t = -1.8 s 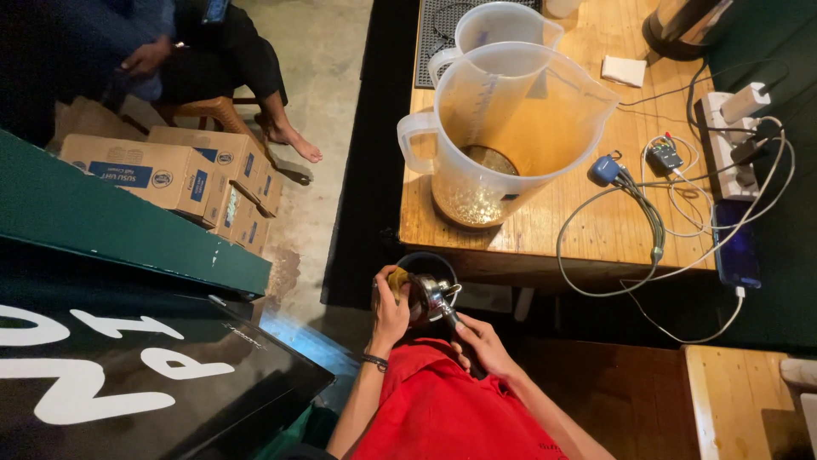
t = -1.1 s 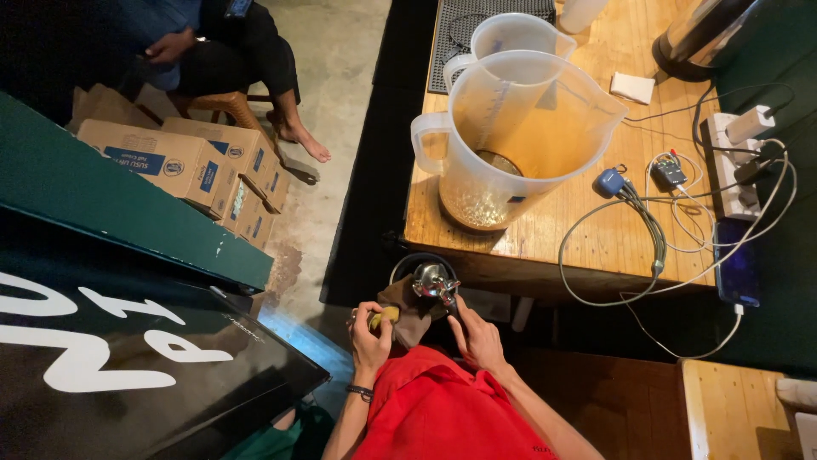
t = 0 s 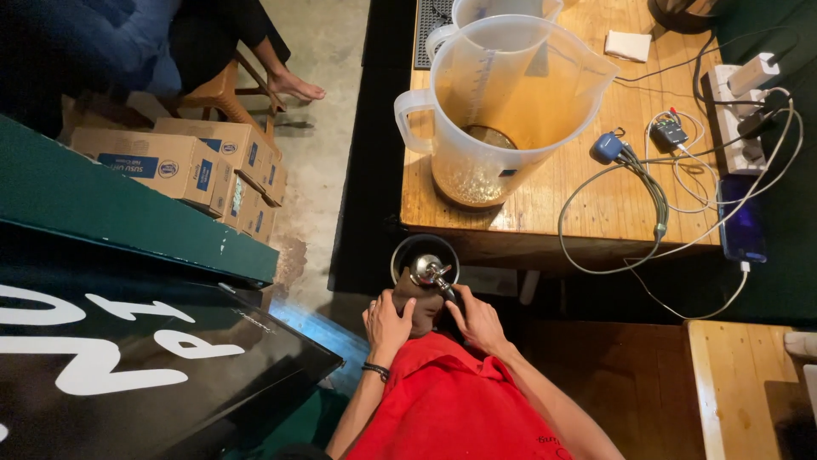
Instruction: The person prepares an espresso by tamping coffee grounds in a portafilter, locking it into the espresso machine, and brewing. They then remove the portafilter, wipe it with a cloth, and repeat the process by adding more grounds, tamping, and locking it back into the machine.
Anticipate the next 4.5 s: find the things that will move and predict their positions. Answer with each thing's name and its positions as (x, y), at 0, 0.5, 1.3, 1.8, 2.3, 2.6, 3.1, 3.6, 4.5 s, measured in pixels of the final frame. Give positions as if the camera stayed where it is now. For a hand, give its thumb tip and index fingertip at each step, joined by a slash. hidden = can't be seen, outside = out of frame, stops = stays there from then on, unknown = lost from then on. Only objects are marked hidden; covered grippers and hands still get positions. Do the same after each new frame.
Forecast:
steel portafilter with black handle: (439, 281) (513, 323) outside outside outside outside outside outside outside
left hand: (412, 302)/(394, 296) (479, 299)/(473, 285) outside outside outside outside outside outside outside
right hand: (449, 304)/(453, 289) (505, 362)/(500, 349) outside outside outside outside outside outside outside

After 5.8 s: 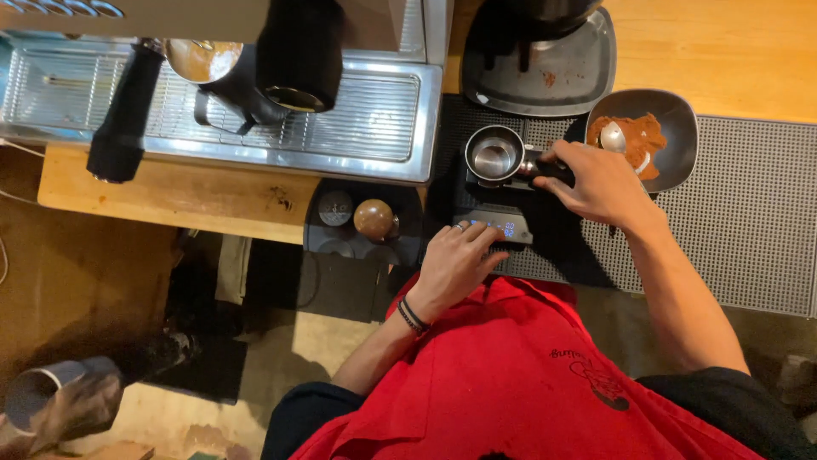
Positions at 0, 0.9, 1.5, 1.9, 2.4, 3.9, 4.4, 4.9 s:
steel portafilter with black handle: (521, 164) (528, 166) (528, 164) (525, 164) (523, 167) outside outside (567, 5)
black metal dosing ring: (494, 152) (491, 155) (492, 156) (491, 157) (490, 158) outside outside outside
left hand: (502, 251)/(501, 239) (515, 227)/(514, 204) (505, 199)/(505, 176) (494, 197)/(492, 172) (494, 201)/(491, 176) (527, 165)/(523, 134) (530, 175)/(529, 145) (497, 213)/(491, 187)
right hand: (542, 182)/(547, 159) (573, 174)/(576, 163) (564, 166)/(567, 151) (552, 167)/(553, 149) (557, 190)/(555, 178) (551, 41)/outside (544, 44)/outside (558, 135)/(583, 97)

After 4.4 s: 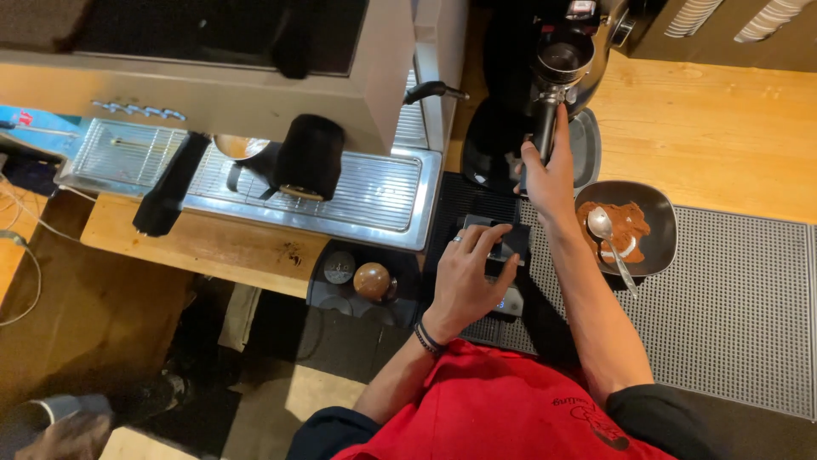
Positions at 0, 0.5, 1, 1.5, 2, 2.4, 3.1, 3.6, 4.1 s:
steel portafilter with black handle: (553, 95) (544, 139) stops
left hand: (514, 255)/(512, 229) (484, 287)/(478, 263) (443, 309)/(446, 306) (301, 305)/(303, 312) (271, 277)/(267, 271) (278, 254)/(278, 251) (290, 257)/(285, 257) (322, 266)/(326, 239) (338, 264)/(328, 254)
right hand: (529, 143)/(562, 107) (539, 221)/(560, 191) (475, 314)/(472, 301) (335, 299)/(329, 289) (286, 273)/(280, 263) (297, 265)/(298, 257) (380, 334)/(399, 316) (503, 317)/(532, 297) (520, 314)/(531, 295)

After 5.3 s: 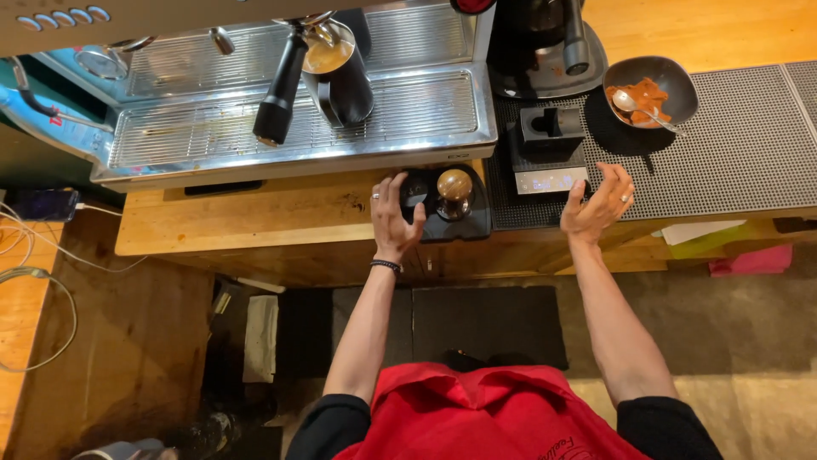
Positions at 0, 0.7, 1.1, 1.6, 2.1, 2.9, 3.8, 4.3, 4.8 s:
steel portafilter with long black handle: (286, 77) (286, 77) (286, 77) (286, 77) (286, 77) (286, 77) (286, 77) (245, 72) (296, 101)
black pitcher of espresso: (337, 74) (337, 74) (337, 74) (337, 74) (337, 74) (363, 73) (384, 61) stops
left hand: (421, 205)/(406, 174) (433, 214)/(414, 170) (443, 221)/(425, 174) (435, 220)/(414, 172) (333, 177)/(331, 163) (317, 162)/(316, 156) (289, 144)/(292, 138) (249, 155)/(248, 158) (249, 175)/(253, 171)
right hand: (583, 180)/(597, 163) (456, 205)/(472, 170) (449, 207)/(475, 167) (457, 206)/(477, 167) (320, 117)/(331, 104) (363, 109)/(368, 128) (321, 98)/(319, 90) (267, 44)/(263, 57) (288, 121)/(293, 127)

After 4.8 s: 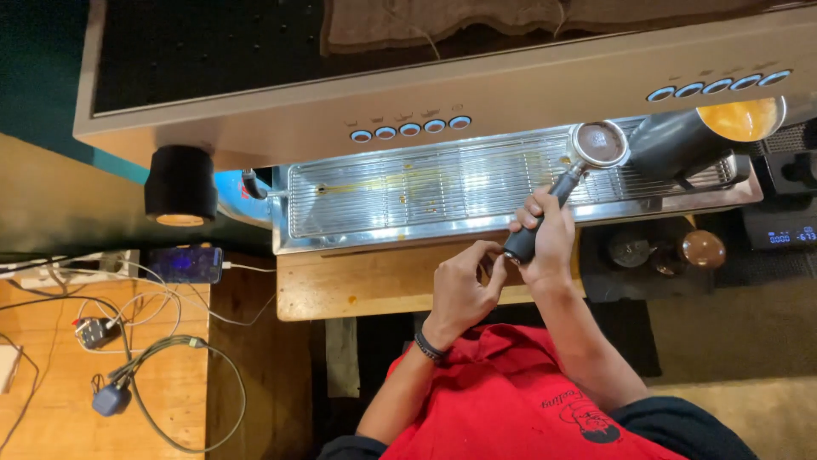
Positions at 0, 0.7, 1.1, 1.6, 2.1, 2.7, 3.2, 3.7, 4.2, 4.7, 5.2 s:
steel portafilter with long black handle: (571, 176) (429, 303) (315, 453) outside outside outside outside outside outside stops
left hand: (503, 260)/(505, 254) (420, 337)/(421, 331) outside outside outside outside outside outside outside outside outside
right hand: (535, 191)/(543, 198) (445, 341)/(441, 332) outside outside outside outside outside outside outside outside outside

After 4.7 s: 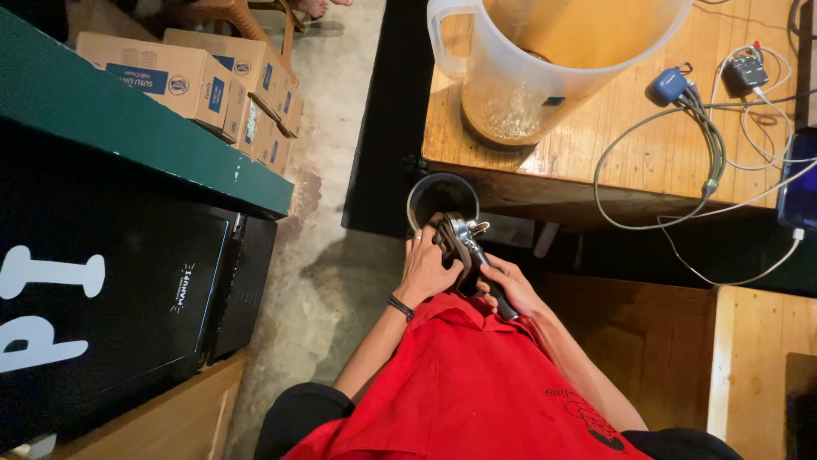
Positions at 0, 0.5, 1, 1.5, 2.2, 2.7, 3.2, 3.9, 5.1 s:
steel portafilter with long black handle: (474, 250) (470, 250) (471, 249) (480, 244) (465, 236) (458, 221) (478, 231) (477, 244) (474, 240)
brown cloth: (452, 249) (444, 246) (447, 251) (415, 227) (432, 227) (414, 233) (415, 223) (450, 220) (445, 242)
left hand: (454, 263)/(443, 261) (450, 226)/(444, 234) (452, 242)/(450, 232) (409, 222)/(395, 227) (440, 245)/(433, 237) (415, 244)/(398, 240) (410, 201)/(392, 213) (453, 248)/(448, 244) (434, 228)/(423, 228)
right hand: (481, 265)/(471, 250) (475, 270)/(466, 254) (477, 268)/(467, 253) (499, 250)/(496, 283) (475, 259)/(467, 238) (465, 248)/(469, 220) (496, 245)/(469, 243) (491, 255)/(470, 258) (475, 270)/(464, 257)

